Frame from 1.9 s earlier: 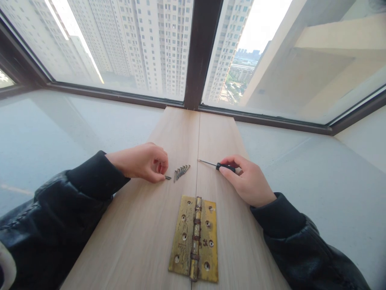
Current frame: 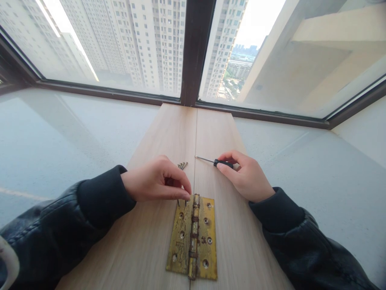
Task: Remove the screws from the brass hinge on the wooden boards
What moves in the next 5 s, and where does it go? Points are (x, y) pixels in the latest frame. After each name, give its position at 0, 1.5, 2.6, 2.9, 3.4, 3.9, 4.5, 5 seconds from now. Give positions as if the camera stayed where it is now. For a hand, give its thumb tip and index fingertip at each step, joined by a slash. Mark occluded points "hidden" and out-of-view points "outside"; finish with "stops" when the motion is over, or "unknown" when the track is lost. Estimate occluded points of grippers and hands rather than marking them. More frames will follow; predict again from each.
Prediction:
left hand: (190, 199)/(189, 198) (190, 202)/(186, 200) (189, 203)/(195, 202) (188, 208)/(197, 196) (189, 200)/(190, 201) (187, 197)/(189, 199) (188, 202)/(194, 196) (188, 212)/(189, 199)

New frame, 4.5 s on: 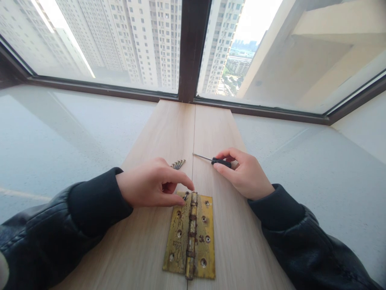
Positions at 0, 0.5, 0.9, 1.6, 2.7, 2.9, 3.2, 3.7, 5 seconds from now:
metal screw: (186, 197) hidden hidden hidden hidden hidden (167, 195) hidden (153, 244)
left hand: (185, 201)/(192, 194) (185, 211)/(187, 197) (189, 203)/(184, 200) (189, 202)/(187, 199) (185, 205)/(184, 199) (188, 200)/(184, 200) (187, 206)/(190, 194) (189, 198)/(185, 203) (137, 246)/(154, 234)

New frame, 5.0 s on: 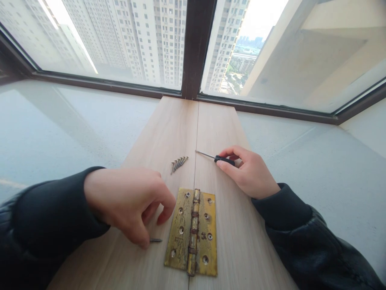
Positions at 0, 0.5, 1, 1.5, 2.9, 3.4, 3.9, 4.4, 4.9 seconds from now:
metal screw: (155, 240) (175, 198) (179, 200) (182, 207) hidden hidden hidden hidden hidden
left hand: (138, 241)/(156, 230) (165, 196)/(163, 200) (179, 201)/(180, 203) (181, 207)/(180, 210) (186, 215)/(186, 217) stops

